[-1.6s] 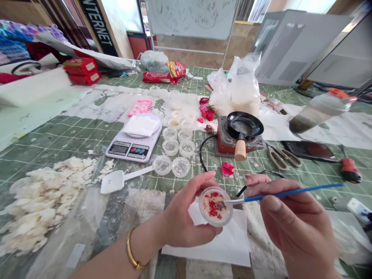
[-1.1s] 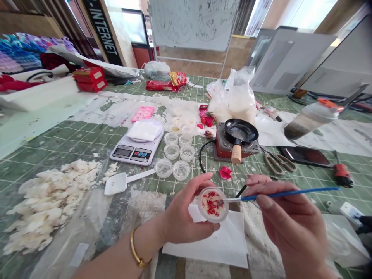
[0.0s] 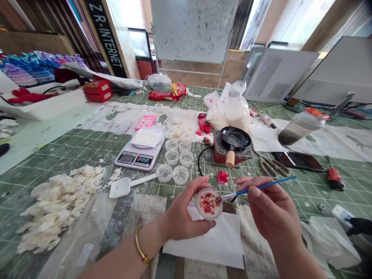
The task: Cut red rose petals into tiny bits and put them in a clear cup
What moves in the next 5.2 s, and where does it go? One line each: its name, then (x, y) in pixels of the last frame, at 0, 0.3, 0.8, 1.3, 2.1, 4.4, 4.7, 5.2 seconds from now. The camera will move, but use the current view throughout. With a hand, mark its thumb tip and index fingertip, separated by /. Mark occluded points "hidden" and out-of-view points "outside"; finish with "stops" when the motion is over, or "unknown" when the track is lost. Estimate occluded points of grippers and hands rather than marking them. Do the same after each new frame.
clear cup of wax with red petal bits: (209, 204) (206, 195) (206, 191) (206, 191) (200, 170) hidden (167, 117) (167, 117)
blue paintbrush: (256, 188) (265, 184) (272, 186) (292, 194) (301, 184) (274, 175) (280, 182) (295, 183)
left hand: (212, 225)/(207, 178) (211, 214)/(204, 173) (213, 208)/(204, 165) (219, 212)/(207, 162) (210, 184)/(199, 143) (184, 124)/(179, 104) (201, 190)/(217, 161) (196, 186)/(209, 164)
right hand: (250, 188)/(250, 187) (255, 183)/(256, 182) (255, 185)/(255, 180) (262, 190)/(263, 185) (278, 180)/(279, 176) (265, 172)/(278, 159) (278, 185)/(278, 177) (291, 187)/(289, 184)

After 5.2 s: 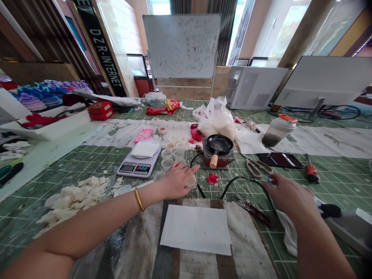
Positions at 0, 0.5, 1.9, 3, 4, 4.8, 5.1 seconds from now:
blue paintbrush: (268, 177) (269, 188) stops
red rose petal: (213, 179) (213, 180) (202, 195) (194, 197) hidden (187, 185) (184, 185)
small dark metal snips: (255, 213) hidden hidden (204, 184) (200, 198) (205, 207) (204, 201)
left hand: (188, 188)/(198, 167) (183, 171)/(179, 174) (205, 195)/(201, 191) (196, 199)/(194, 193) (199, 197)/(198, 200) (186, 186)/(187, 185) (181, 185)/(183, 185)
right hand: (266, 181)/(267, 180) (213, 178)/(214, 171) (235, 198)/(234, 197) (198, 193)/(200, 198) (209, 204)/(198, 199) (212, 209)/(209, 212) (212, 204)/(210, 207)

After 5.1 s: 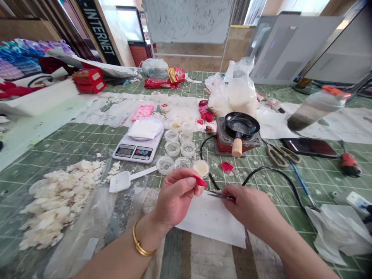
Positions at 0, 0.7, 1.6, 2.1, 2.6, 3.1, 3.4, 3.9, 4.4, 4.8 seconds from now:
red rose petal: (200, 181) (195, 182) (215, 190) (220, 189) (221, 191) (222, 189) (222, 187) (218, 195) (213, 189) (217, 198)
small dark metal snips: (221, 196) (223, 198) (237, 193) (233, 195) (234, 193) (234, 189) (246, 192) (240, 194) (233, 189) (230, 202)
left hand: (196, 180)/(199, 181) (190, 180)/(193, 182) (213, 191)/(217, 191) (214, 197)/(220, 193) (213, 195)/(217, 197) (212, 197)/(222, 195) (216, 190)/(217, 184) (221, 200)/(222, 190) (216, 194)/(214, 189) (217, 198)/(217, 193)
right hand: (228, 198)/(224, 200) (231, 199)/(221, 198) (221, 192)/(223, 199) (223, 192)/(222, 197) (220, 192)/(224, 201) (218, 191)/(222, 204) (228, 191)/(224, 196) (222, 195)/(224, 207) (237, 198)/(223, 196) (216, 209)/(225, 207)

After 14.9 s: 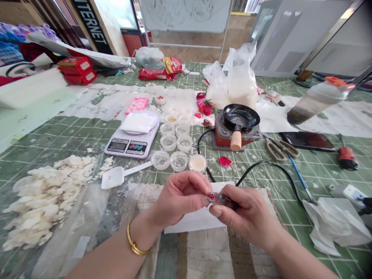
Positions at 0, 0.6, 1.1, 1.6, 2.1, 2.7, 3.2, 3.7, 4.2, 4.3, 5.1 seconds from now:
left hand: (211, 203)/(209, 195) (212, 200)/(210, 194) (211, 201)/(206, 193) (211, 199)/(208, 193) (211, 198)/(207, 194) (210, 199)/(206, 193) (210, 198)/(207, 194) (209, 196)/(204, 191) (210, 198)/(206, 191) (211, 198)/(207, 189) (210, 201)/(206, 193)

